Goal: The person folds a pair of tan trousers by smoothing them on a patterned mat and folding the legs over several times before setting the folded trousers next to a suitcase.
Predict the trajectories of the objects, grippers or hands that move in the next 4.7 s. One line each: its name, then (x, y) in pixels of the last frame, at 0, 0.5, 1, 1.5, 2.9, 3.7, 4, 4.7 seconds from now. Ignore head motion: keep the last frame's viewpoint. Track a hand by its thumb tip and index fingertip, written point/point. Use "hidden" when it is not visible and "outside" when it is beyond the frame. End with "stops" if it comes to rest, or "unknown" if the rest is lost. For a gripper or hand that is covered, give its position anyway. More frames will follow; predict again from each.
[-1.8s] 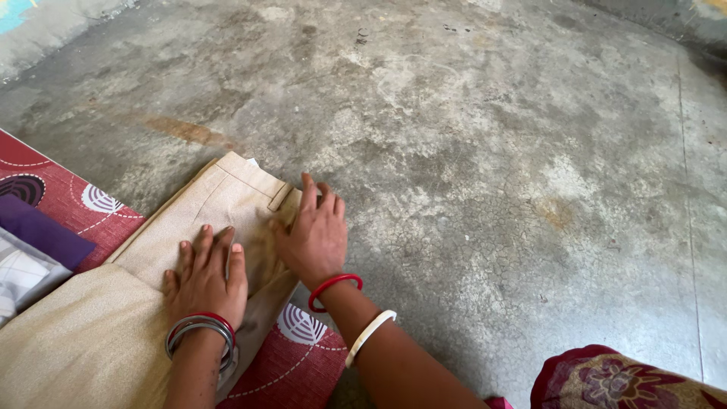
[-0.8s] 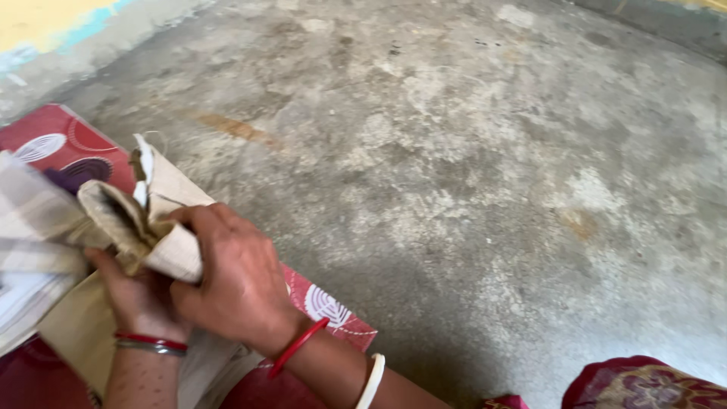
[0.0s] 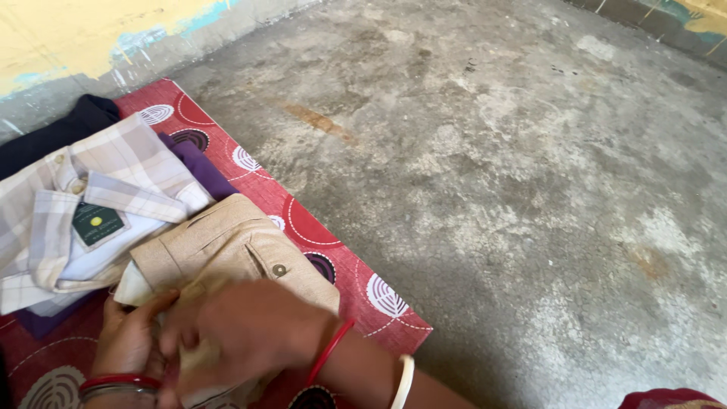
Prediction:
tan trousers: (227, 267) (237, 278) (237, 286) (241, 296) (192, 320) (205, 329) (211, 332) (205, 338)
left hand: (172, 292)/(156, 269) (203, 256)/(169, 239) (210, 260)/(166, 255) (215, 294)/(210, 300) (127, 320)/(69, 324) (120, 358)/(52, 374) (160, 320)/(87, 321) (157, 356)/(165, 383)
right hand: (186, 397)/(179, 353) (192, 259)/(190, 225) (202, 265)/(201, 236) (221, 272)/(228, 231) (159, 308)/(153, 264) (175, 317)/(167, 280) (183, 298)/(179, 260) (234, 276)/(289, 252)

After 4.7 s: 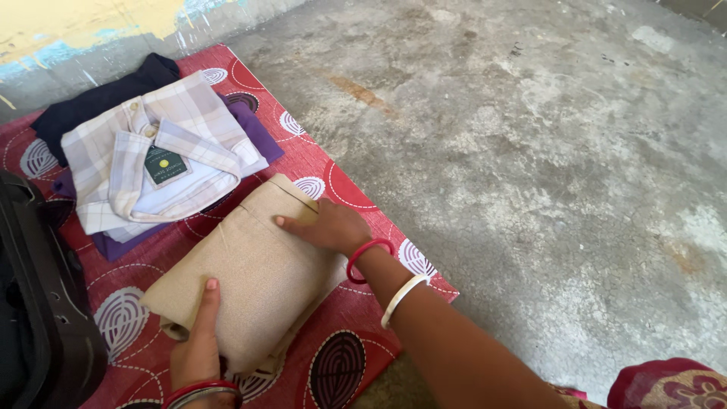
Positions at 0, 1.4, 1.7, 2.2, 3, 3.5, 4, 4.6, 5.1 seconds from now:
tan trousers: (248, 276) outside (29, 12) (51, 16) (56, 41) (67, 45) (65, 39) (71, 46) (78, 44)
left hand: (211, 281)/(210, 311) outside outside outside/(3, 27) (19, 53)/(21, 68) (34, 67)/(20, 71) (92, 91)/(25, 53) (122, 115)/(54, 74) (99, 92)/(55, 79)
right hand: (278, 223)/(325, 212) outside outside outside (144, 20)/(158, 2) (155, 36)/(159, 9) (107, 66)/(108, 34) (110, 84)/(119, 59) (94, 77)/(107, 58)

